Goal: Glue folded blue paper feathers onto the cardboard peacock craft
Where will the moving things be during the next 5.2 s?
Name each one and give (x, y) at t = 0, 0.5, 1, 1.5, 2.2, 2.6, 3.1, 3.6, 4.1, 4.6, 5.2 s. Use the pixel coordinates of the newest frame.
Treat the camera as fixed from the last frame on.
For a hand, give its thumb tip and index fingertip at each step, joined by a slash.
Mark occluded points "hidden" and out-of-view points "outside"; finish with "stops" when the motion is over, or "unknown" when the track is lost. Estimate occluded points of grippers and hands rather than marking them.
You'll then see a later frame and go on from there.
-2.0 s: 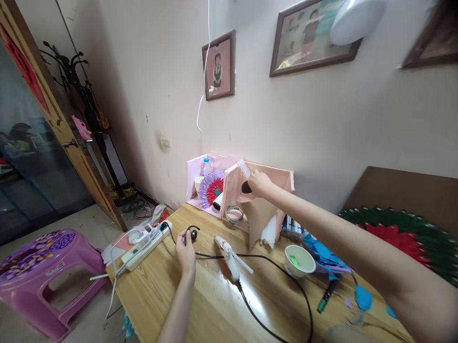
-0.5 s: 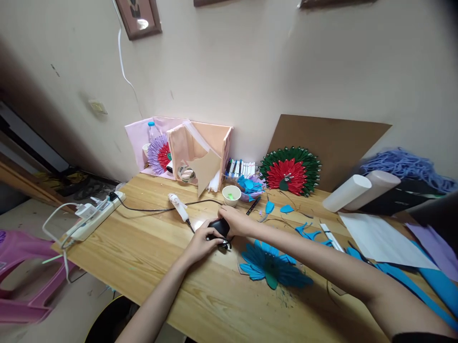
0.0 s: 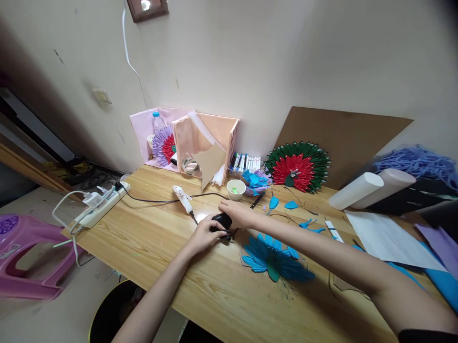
black ear-hook earbud: (226, 238) (210, 231) (208, 212) (218, 211) (221, 214) (223, 224) (221, 222) hidden hidden hidden hidden
left hand: (228, 233)/(228, 233) (216, 225)/(216, 226) (218, 210)/(217, 211) (222, 207)/(223, 208) (219, 212)/(223, 208) (221, 227)/(227, 226) (216, 222)/(219, 227) (228, 218)/(229, 221) (226, 216)/(221, 208) (226, 227)/(223, 213) (226, 229)/(223, 213)
right hand: (229, 230)/(223, 216) (235, 223)/(225, 218) (241, 217)/(232, 217) (241, 216)/(235, 215) (240, 217)/(235, 217) (239, 218)/(235, 218) (237, 221)/(235, 219) (236, 220)/(236, 220) (237, 220)/(235, 219) (239, 224)/(230, 221) (238, 223)/(230, 217)

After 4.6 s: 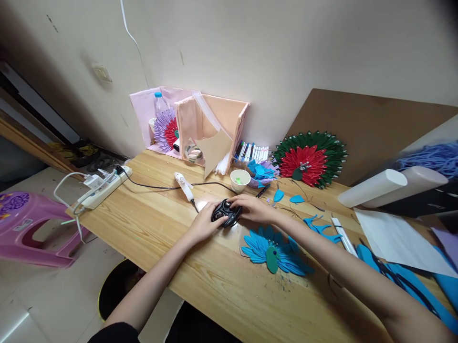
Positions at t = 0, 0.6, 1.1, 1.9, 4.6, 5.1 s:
black earbud charging case: (226, 212) (225, 213) (222, 212) (218, 202) hidden hidden
folded blue paper feather: hidden hidden hidden hidden (300, 245) (335, 223)
left hand: (227, 218)/(225, 203) (227, 219)/(224, 203) (228, 226)/(218, 200) (205, 215)/(205, 202) (297, 239)/(298, 237) (327, 220)/(324, 216)
right hand: (240, 214)/(231, 211) (239, 214)/(232, 208) (234, 213)/(225, 204) (226, 208)/(215, 197) unknown

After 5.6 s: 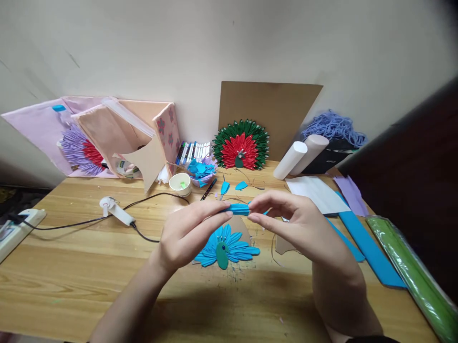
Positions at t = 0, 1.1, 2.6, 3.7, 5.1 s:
folded blue paper feather: (240, 209) (241, 211) (224, 208) (222, 200) (218, 201)
left hand: (218, 224)/(233, 215) (228, 221)/(232, 210) (225, 213)/(228, 207) (215, 194)/(216, 201) (220, 205)/(215, 186)
right hand: (250, 215)/(249, 212) (255, 216)/(248, 214) (232, 207)/(235, 209) (230, 209)/(231, 202) (227, 206)/(229, 205)

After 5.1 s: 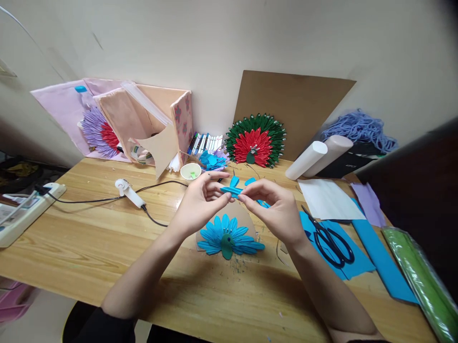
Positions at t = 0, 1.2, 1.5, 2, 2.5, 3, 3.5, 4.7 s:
left hand: (233, 195)/(230, 176) (218, 179)/(212, 165) (234, 189)/(226, 173) (230, 192)/(226, 173) (232, 193)/(228, 175) (229, 191)/(226, 173) (229, 192)/(227, 175) (230, 184)/(230, 182)

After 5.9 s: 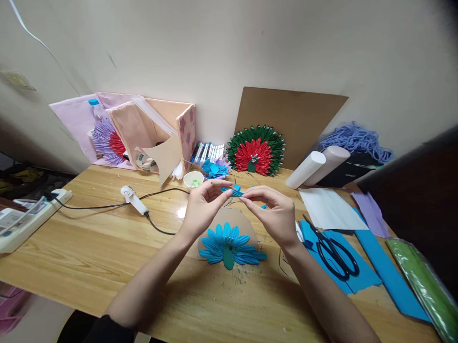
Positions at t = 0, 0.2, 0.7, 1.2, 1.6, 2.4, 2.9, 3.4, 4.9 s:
white hot glue gun: (134, 199) (134, 199) (134, 199) (134, 199) (134, 199) (134, 199) (134, 199) (134, 199) (133, 214)
folded blue paper feather: (235, 193) (235, 194) (235, 193) (233, 194) (232, 195) (229, 205) (163, 232) (116, 236) (107, 225)
left hand: (233, 192)/(232, 186) (230, 190)/(230, 184) (238, 197)/(230, 185) (233, 192)/(226, 183) (231, 190)/(225, 184) (231, 202)/(227, 200) (160, 227)/(161, 226) (116, 235)/(124, 245) (103, 229)/(114, 235)
right hand: (243, 199)/(243, 198) (241, 202)/(242, 200) (242, 196)/(247, 196) (239, 196)/(244, 196) (238, 197)/(242, 196) (233, 205)/(235, 203) (168, 233)/(169, 228) (129, 240)/(125, 247) (131, 224)/(139, 229)

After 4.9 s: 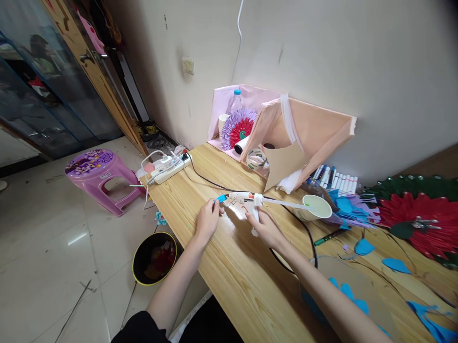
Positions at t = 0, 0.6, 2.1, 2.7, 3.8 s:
white hot glue gun: (247, 202) (249, 203) (242, 180) stops
folded blue paper feather: (221, 198) (221, 198) (374, 276) outside outside
left hand: (218, 200)/(222, 209) (218, 200)/(223, 205) (367, 268)/(360, 286) outside outside
right hand: (247, 212)/(247, 219) (250, 215)/(253, 224) (387, 287)/(377, 280) outside outside

